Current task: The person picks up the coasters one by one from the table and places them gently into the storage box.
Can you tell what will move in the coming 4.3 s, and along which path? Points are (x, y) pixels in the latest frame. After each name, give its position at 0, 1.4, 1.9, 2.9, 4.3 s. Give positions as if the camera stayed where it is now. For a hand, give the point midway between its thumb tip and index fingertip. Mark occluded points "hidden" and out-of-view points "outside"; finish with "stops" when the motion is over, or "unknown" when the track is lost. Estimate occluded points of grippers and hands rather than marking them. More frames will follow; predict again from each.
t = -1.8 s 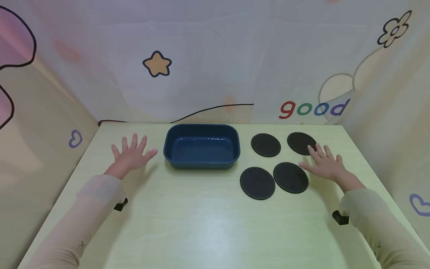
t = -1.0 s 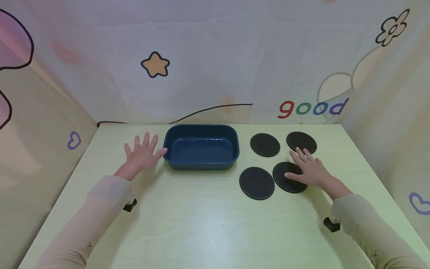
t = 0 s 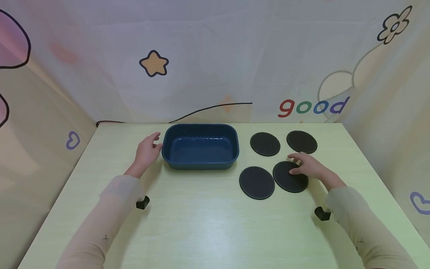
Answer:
round black coaster: (290, 176) (290, 178) (292, 177) (267, 152) (213, 141)
right hand: (285, 163) (287, 165) (292, 162) (276, 142) (228, 134)

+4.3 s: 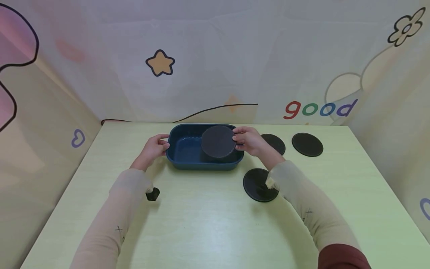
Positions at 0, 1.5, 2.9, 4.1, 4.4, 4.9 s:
round black coaster: (218, 142) (192, 151) stops
right hand: (234, 135) (212, 141) (251, 157) (255, 170) stops

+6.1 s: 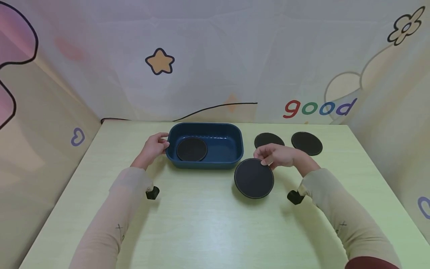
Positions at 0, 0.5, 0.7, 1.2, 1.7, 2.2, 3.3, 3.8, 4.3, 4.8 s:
round black coaster: (254, 179) (237, 158) (230, 151) (215, 142) (201, 144) (192, 145) (192, 149) stops
right hand: (258, 160) (248, 146) (243, 142) (230, 136) (216, 138) (208, 139) (213, 141) (217, 136) (232, 129) (250, 126)

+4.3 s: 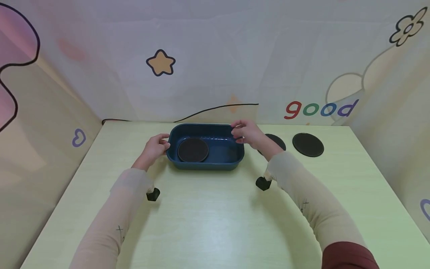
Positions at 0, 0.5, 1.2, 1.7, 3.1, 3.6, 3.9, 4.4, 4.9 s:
round black coaster: (272, 144) (272, 144) (272, 144) (270, 145) (266, 158) (265, 161) (265, 162) stops
right hand: (233, 130) (250, 127) (261, 134) (265, 135) (265, 149) (267, 152) stops

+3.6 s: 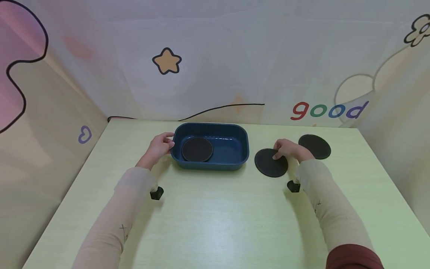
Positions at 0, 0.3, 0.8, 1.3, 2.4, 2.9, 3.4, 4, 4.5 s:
round black coaster: (271, 163) (271, 164) (270, 164) (269, 166) (269, 164) (254, 153) (237, 146) (218, 142) (205, 142)
right hand: (272, 153) (272, 153) (274, 155) (274, 155) (275, 151) (264, 142) (250, 137) (233, 135) (221, 136)

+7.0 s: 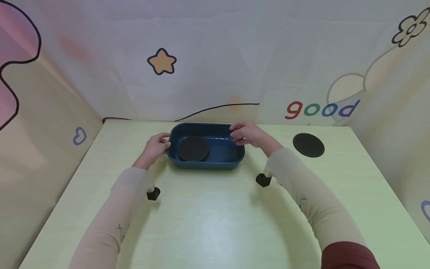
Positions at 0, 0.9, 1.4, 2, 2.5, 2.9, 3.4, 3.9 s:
round black coaster: (308, 145) (308, 145) (308, 145) (309, 144) (309, 145) (307, 148) (303, 152) (303, 153)
right hand: (232, 132) (270, 129) (284, 131) (292, 136) (289, 144) unknown

